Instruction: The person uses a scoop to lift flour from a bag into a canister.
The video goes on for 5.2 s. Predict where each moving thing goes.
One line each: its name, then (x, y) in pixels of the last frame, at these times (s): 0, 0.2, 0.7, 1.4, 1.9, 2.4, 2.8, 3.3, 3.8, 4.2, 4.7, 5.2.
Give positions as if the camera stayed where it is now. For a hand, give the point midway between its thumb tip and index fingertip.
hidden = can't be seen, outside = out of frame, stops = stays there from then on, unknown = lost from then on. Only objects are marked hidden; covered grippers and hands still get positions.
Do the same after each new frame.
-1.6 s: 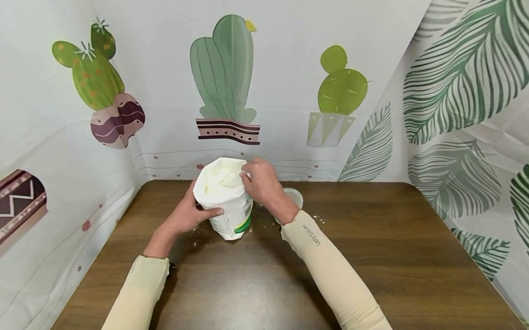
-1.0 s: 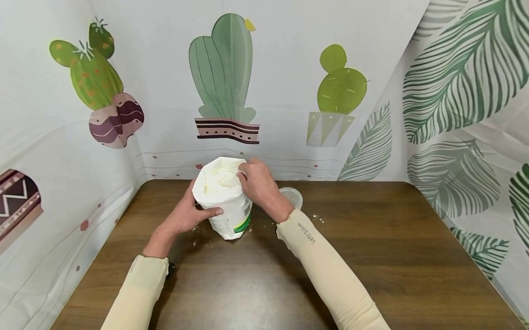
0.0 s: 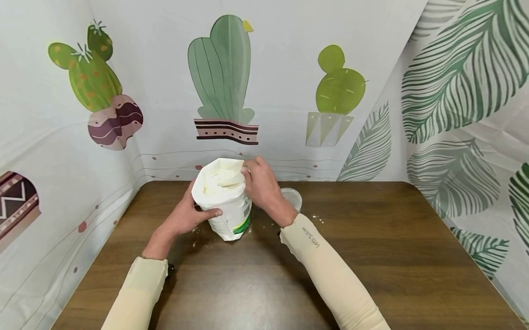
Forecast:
clear plastic scoop: (234, 179) (235, 178) (236, 178) (238, 178) (240, 177) (246, 175) (251, 175) (256, 175) (264, 175) (271, 177) (279, 179) (288, 180)
right hand: (244, 169) (246, 168) (249, 169) (252, 169) (255, 169) (260, 169) (265, 171) (272, 171) (281, 172) (288, 174) (298, 176) (306, 177)

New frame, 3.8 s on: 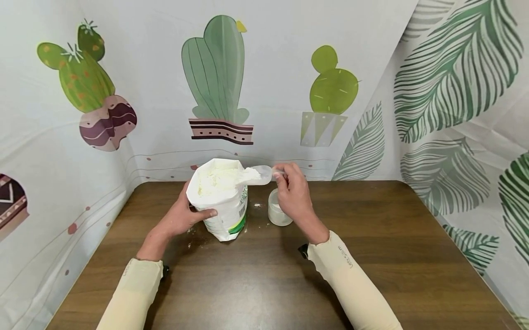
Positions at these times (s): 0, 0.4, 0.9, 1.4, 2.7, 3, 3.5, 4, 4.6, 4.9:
clear plastic scoop: (259, 175) (265, 177) (274, 179) (283, 180) (302, 180) (303, 180) (301, 182) (301, 184) stops
right hand: (276, 172) (282, 174) (292, 176) (301, 176) (319, 174) (319, 174) (317, 175) (315, 177) stops

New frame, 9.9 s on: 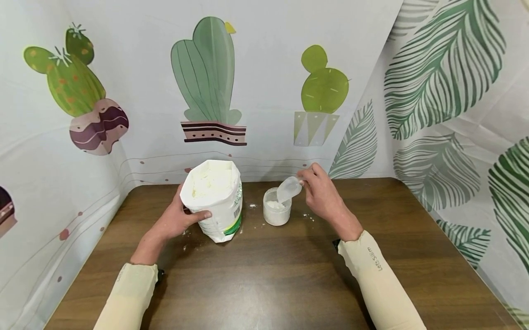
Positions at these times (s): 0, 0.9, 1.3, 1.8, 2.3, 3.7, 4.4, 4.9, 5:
clear plastic scoop: (292, 187) (295, 182) (294, 180) (289, 178) (284, 176) (269, 175) (257, 175) (249, 174) (248, 174)
right hand: (301, 179) (307, 174) (307, 172) (303, 171) (298, 170) (284, 169) (272, 169) (265, 169) (263, 169)

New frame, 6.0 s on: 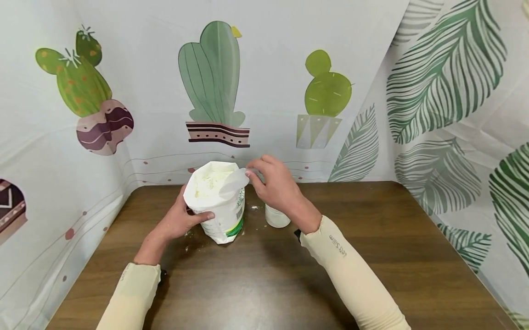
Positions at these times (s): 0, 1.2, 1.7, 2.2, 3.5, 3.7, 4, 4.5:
clear plastic scoop: (238, 180) (225, 184) (222, 185) (220, 187) (214, 188) stops
right hand: (248, 172) (231, 174) (228, 176) (227, 179) (224, 187) stops

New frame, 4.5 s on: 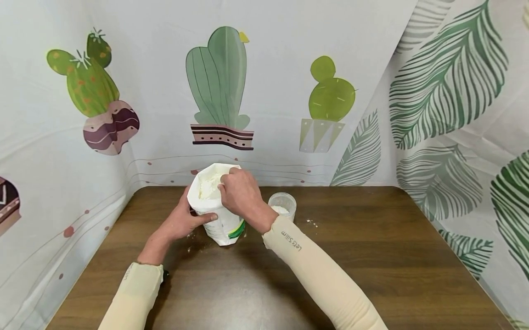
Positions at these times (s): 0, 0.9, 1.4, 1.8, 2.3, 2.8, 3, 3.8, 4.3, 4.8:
clear plastic scoop: (217, 189) (219, 187) (225, 187) (229, 185) (231, 184) (237, 181) (240, 179) (259, 178) (269, 178) (276, 178)
right hand: (224, 189) (227, 186) (233, 179) (239, 179) (243, 176) (251, 174) (255, 174) (275, 174) (285, 174) (294, 175)

